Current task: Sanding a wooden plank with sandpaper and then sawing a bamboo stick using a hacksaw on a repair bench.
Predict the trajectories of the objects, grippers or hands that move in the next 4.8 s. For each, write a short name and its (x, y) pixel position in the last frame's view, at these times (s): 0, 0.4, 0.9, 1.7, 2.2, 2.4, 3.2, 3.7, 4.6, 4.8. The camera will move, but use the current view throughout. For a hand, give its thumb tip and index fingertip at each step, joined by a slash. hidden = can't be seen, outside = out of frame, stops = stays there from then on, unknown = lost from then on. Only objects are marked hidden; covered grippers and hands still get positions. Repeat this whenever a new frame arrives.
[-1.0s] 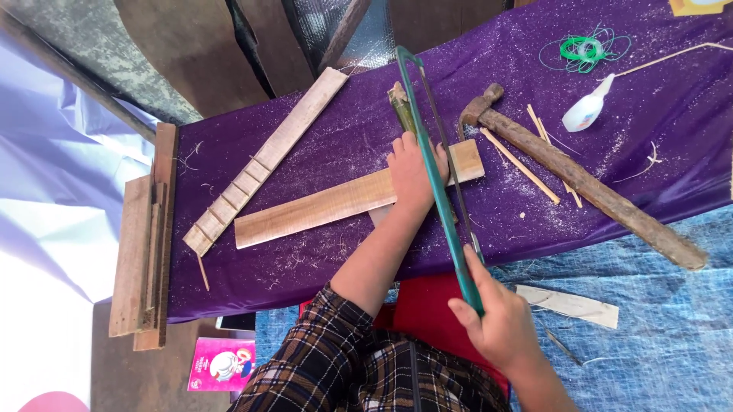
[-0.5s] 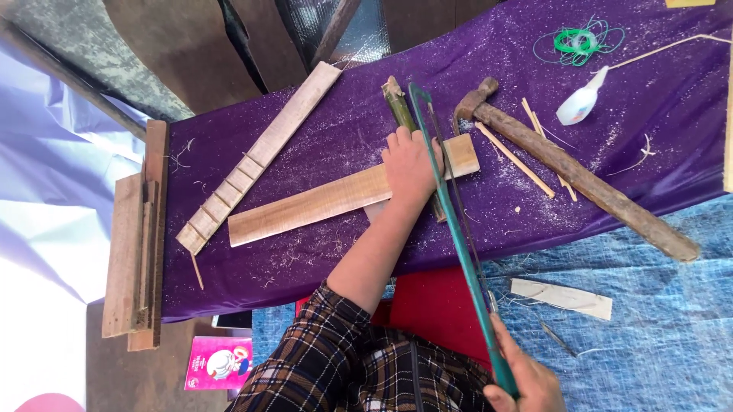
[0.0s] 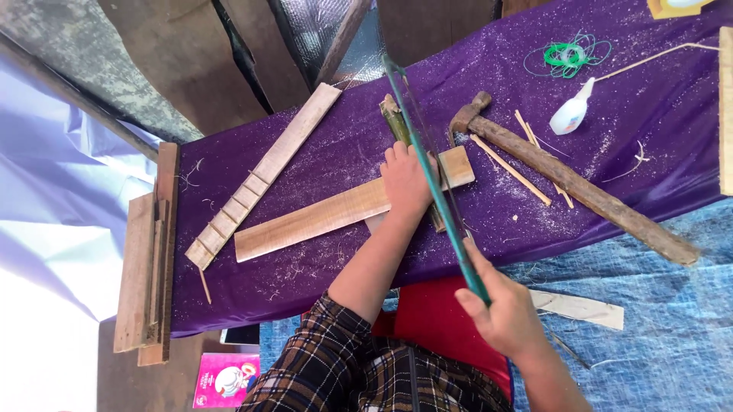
green-framed hacksaw: (436, 185) (457, 241) (428, 189) (427, 194) (448, 222) (449, 204) (448, 203) (439, 205) (437, 204) (454, 231)
right hand: (463, 292)/(466, 244) (490, 385)/(496, 319) (443, 300)/(457, 248) (441, 312)/(458, 259) (474, 358)/(481, 297) (474, 325)/(479, 270) (471, 318)/(476, 267) (467, 326)/(475, 270) (462, 328)/(475, 273) (485, 367)/(495, 305)

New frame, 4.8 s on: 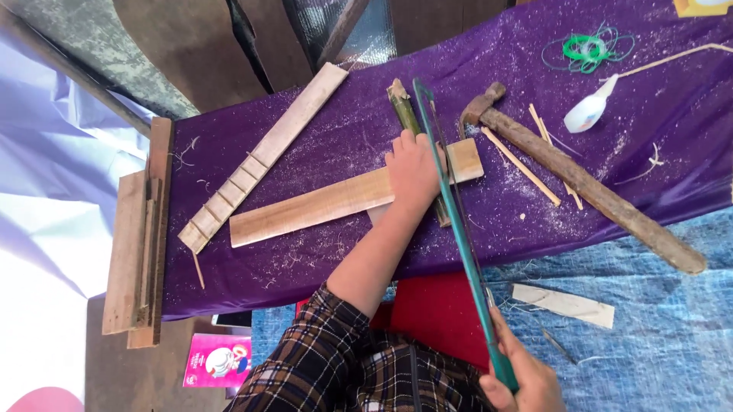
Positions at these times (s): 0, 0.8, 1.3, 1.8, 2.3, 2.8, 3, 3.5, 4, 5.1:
green-framed hacksaw: (458, 229) (450, 230) (429, 153) (454, 232) (429, 148) (453, 206) (438, 144) (455, 216) (433, 138) (426, 143)
right hand: (484, 370)/(496, 306) (469, 366)/(489, 301) (442, 259)/(458, 220) (471, 370)/(485, 307) (442, 255)/(457, 213) (475, 325)/(479, 272) (453, 248)/(460, 209) (477, 341)/(481, 283) (451, 240)/(458, 203) (443, 252)/(454, 208)

